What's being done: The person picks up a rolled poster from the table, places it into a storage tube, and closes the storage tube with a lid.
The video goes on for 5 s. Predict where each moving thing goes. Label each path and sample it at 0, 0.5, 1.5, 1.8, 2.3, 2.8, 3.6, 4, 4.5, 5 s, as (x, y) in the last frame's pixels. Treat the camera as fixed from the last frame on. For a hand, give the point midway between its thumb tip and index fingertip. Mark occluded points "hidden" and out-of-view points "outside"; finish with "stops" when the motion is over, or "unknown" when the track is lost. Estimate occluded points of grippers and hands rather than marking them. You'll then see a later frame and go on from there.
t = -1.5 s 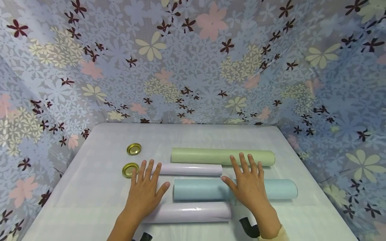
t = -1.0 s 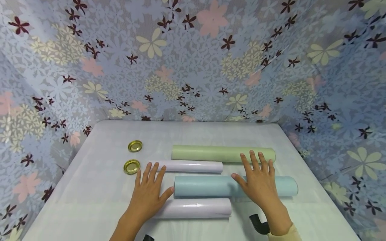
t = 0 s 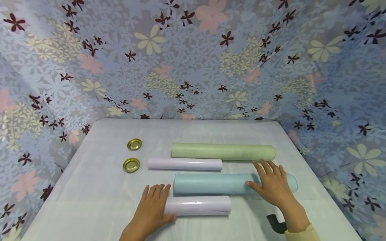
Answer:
thick rolled pale lilac poster: (185, 206) (185, 206) (186, 206) (186, 206) (186, 205) (186, 205) (185, 204) (181, 199) (175, 194) (166, 188)
light blue storage tube: (235, 183) (235, 183) (237, 183) (236, 183) (236, 183) (235, 183) (238, 181) (240, 176) (244, 169) (249, 165)
left hand: (178, 200) (178, 204) (177, 209) (176, 208) (175, 207) (174, 207) (173, 205) (167, 198) (162, 194) (156, 189)
right hand: (254, 171) (254, 179) (246, 182) (246, 184) (246, 184) (246, 184) (249, 181) (251, 176) (255, 170) (259, 165)

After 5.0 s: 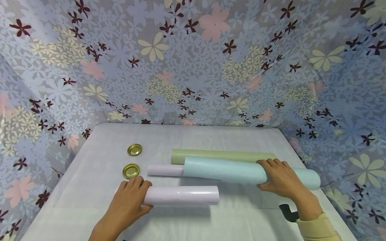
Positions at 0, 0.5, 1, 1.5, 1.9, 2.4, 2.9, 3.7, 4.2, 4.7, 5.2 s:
thick rolled pale lilac poster: (167, 195) (158, 189) (153, 184) (148, 180) (145, 177) (140, 174) (139, 172) (139, 167) (142, 167) (144, 167) (147, 168)
light blue storage tube: (251, 173) (256, 171) (260, 170) (264, 169) (267, 169) (270, 169) (272, 171) (272, 173) (271, 173) (269, 174) hidden
left hand: (156, 197) (149, 190) (143, 184) (139, 180) (136, 178) (132, 176) (131, 173) (132, 169) (135, 168) stops
right hand: (261, 173) (264, 171) (269, 171) (273, 170) (274, 170) (277, 170) (278, 171) (279, 174) stops

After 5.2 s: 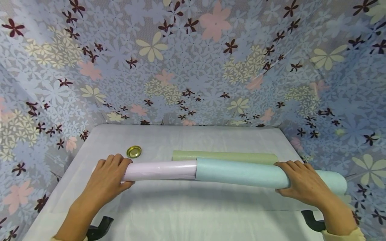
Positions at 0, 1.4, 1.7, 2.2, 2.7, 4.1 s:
thick rolled pale lilac poster: (147, 171) (162, 171) (165, 171) (170, 172) (170, 173) (166, 172)
light blue storage tube: hidden (258, 174) (257, 174) (252, 174) (248, 174) (240, 172)
left hand: (137, 172) (151, 170) (155, 170) (160, 172) (166, 173) (172, 173)

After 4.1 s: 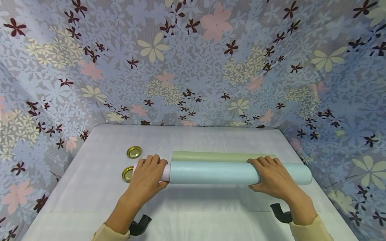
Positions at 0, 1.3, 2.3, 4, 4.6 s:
thick rolled pale lilac poster: (166, 173) (167, 173) (159, 171) stops
left hand: (172, 173) (172, 174) (150, 172) stops

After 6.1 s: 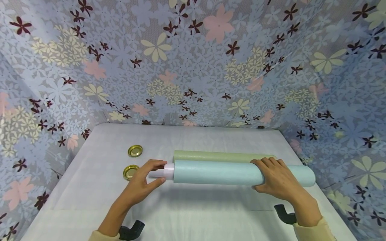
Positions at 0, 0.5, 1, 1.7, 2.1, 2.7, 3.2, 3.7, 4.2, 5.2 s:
left hand: (172, 170) (176, 170) (179, 171) (181, 173) (182, 173) (176, 171) (153, 164) (143, 163) (142, 166) (141, 171)

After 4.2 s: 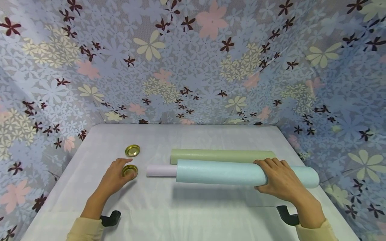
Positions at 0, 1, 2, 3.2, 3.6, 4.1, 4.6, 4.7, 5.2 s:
round gold metal lid: (130, 171) (129, 172) (130, 173) (128, 170) (132, 170) (140, 170) (144, 170) (145, 170) (153, 171)
left hand: (139, 166) (139, 170) (138, 170) (138, 167) (143, 167) (151, 167) (156, 167) (156, 167) (163, 168)

